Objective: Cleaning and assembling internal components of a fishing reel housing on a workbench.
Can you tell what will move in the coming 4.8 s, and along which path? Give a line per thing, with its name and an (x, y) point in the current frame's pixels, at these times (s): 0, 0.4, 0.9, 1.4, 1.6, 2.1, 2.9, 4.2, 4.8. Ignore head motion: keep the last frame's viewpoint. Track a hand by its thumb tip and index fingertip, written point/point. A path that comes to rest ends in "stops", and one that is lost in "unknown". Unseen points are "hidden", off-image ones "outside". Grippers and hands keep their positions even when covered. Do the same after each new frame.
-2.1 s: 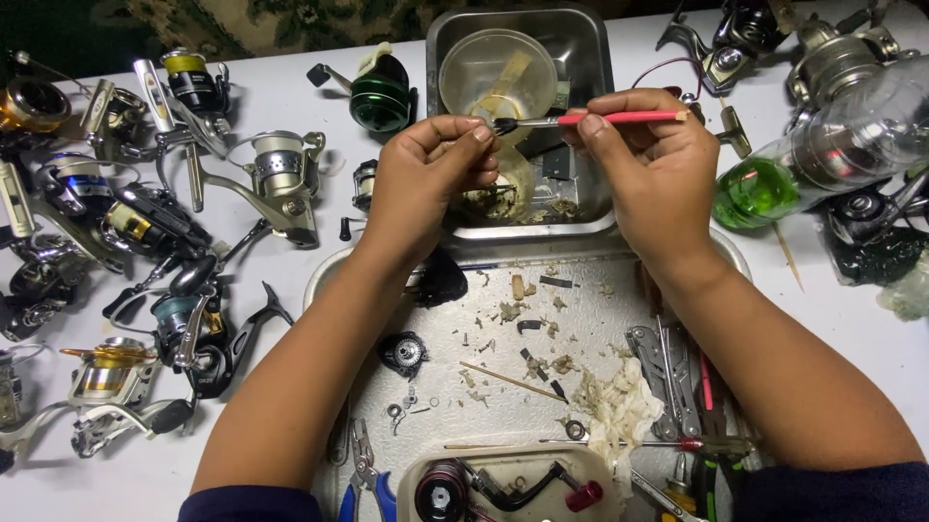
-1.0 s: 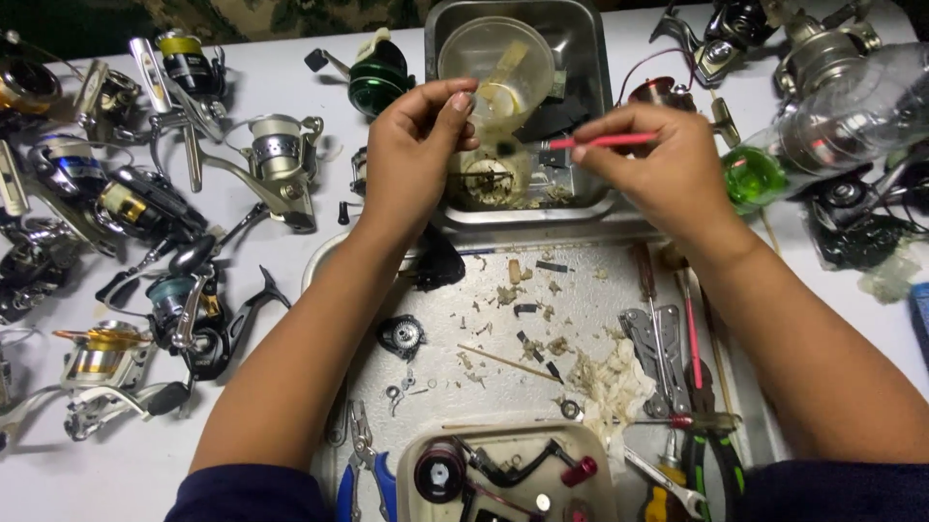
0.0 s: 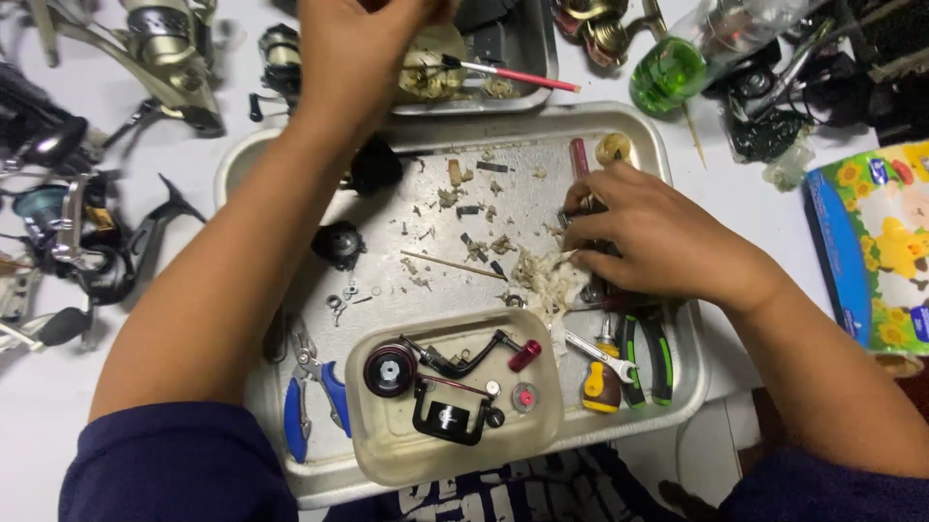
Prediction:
crumpled stained tissue: (549, 278) (522, 138) (502, 210) (488, 211) (486, 204) (472, 200) (482, 171) (472, 164) (447, 136)
right hand: (573, 262)/(567, 246) (550, 99)/(556, 90) (484, 147)/(485, 104) (486, 139)/(484, 135) (498, 151)/(489, 137) (493, 156)/(497, 135) (502, 135)/(488, 122) (500, 132)/(491, 114) (469, 166)/(454, 163)

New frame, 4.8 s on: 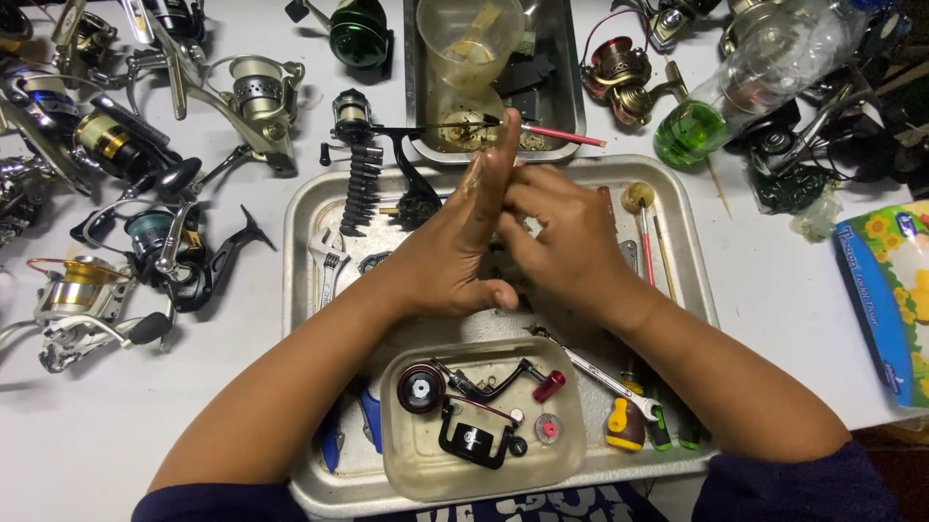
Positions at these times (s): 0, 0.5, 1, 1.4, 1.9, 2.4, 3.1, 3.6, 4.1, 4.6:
crumpled stained tissue: (486, 181) (495, 198) (550, 139) (526, 153) (495, 171) (570, 90) (460, 178) (491, 191) (510, 233) (530, 220)
left hand: (507, 306)/(490, 166) (392, 202)/(389, 91) (512, 242)/(523, 130) (500, 239)/(504, 248) (511, 268)/(526, 248) (317, 205)/(318, 32) (377, 171)/(350, 21) (478, 162)/(480, 117) (505, 206)/(502, 160) (524, 223)/(534, 215)
right hand: (503, 207)/(490, 204) (497, 200)/(485, 193) (560, 146)/(561, 117) (527, 204)/(504, 181) (517, 182)/(498, 167) (598, 78)/(599, 45) (447, 163)/(437, 137) (488, 144)/(488, 110) (523, 190)/(515, 169) (546, 208)/(546, 188)

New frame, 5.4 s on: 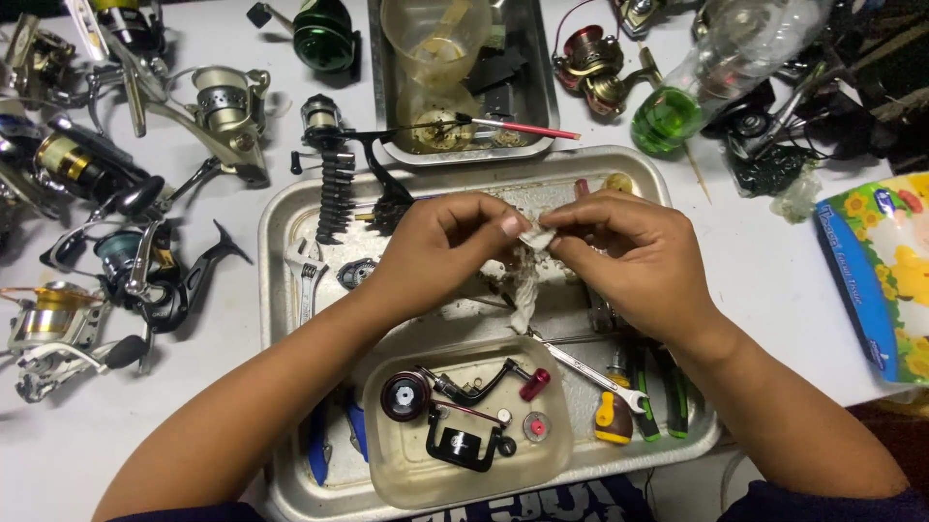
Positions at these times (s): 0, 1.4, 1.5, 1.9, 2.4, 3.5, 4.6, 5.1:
crumpled stained tissue: (528, 268) (568, 323) stops
black reel housing with foot: (385, 181) (385, 181) (385, 181) (385, 181) (385, 181) (385, 181) (442, 160) (449, 146)
small metal bearing ring: hidden (471, 235) hidden hidden hidden (341, 316) stops
left hand: (517, 226)/(526, 227) (461, 246)/(454, 181) (446, 251)/(441, 183) (283, 256)/(283, 224) (216, 251)/(222, 228) (325, 179)/(296, 119) (399, 157)/(420, 131) (416, 160)/(439, 132)
right hand: (549, 238)/(548, 216) (499, 251)/(490, 222) (455, 253)/(449, 230) (442, 232)/(438, 221) (339, 330)/(327, 318) (456, 210)/(439, 196) (443, 203)/(420, 150) (453, 193)/(449, 125)

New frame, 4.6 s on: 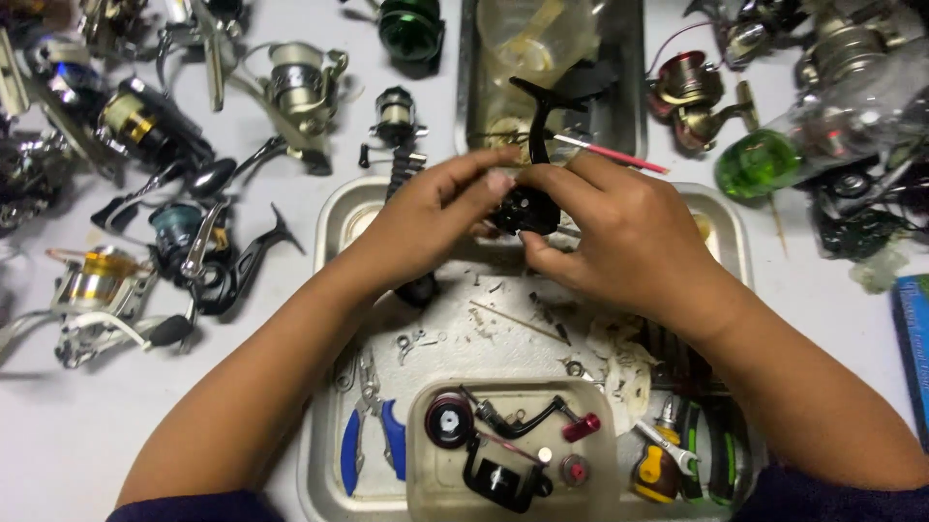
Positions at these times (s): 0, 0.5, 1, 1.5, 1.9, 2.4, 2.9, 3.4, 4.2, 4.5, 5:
black reel housing with foot: (531, 181) (544, 166) (535, 159) (535, 161) (533, 160) (535, 160) (535, 159) (525, 169) (464, 165) (461, 167) (450, 164)
left hand: (505, 183)/(519, 150) (515, 184)/(537, 153) (507, 193)/(524, 153) (517, 209)/(525, 158) (524, 219)/(526, 159) (517, 209)/(523, 152) (524, 219)/(524, 161) (532, 224)/(524, 136) (527, 227)/(506, 154) (527, 204)/(491, 120) (518, 203)/(476, 116)
right hand: (531, 232)/(519, 173) (550, 226)/(560, 154) (550, 217)/(560, 154) (554, 211)/(557, 159) (546, 219)/(549, 158) (555, 222)/(554, 155) (557, 216)/(553, 152) (544, 233)/(547, 148) (645, 189)/(641, 147) (589, 231)/(588, 193) (485, 227)/(504, 187)

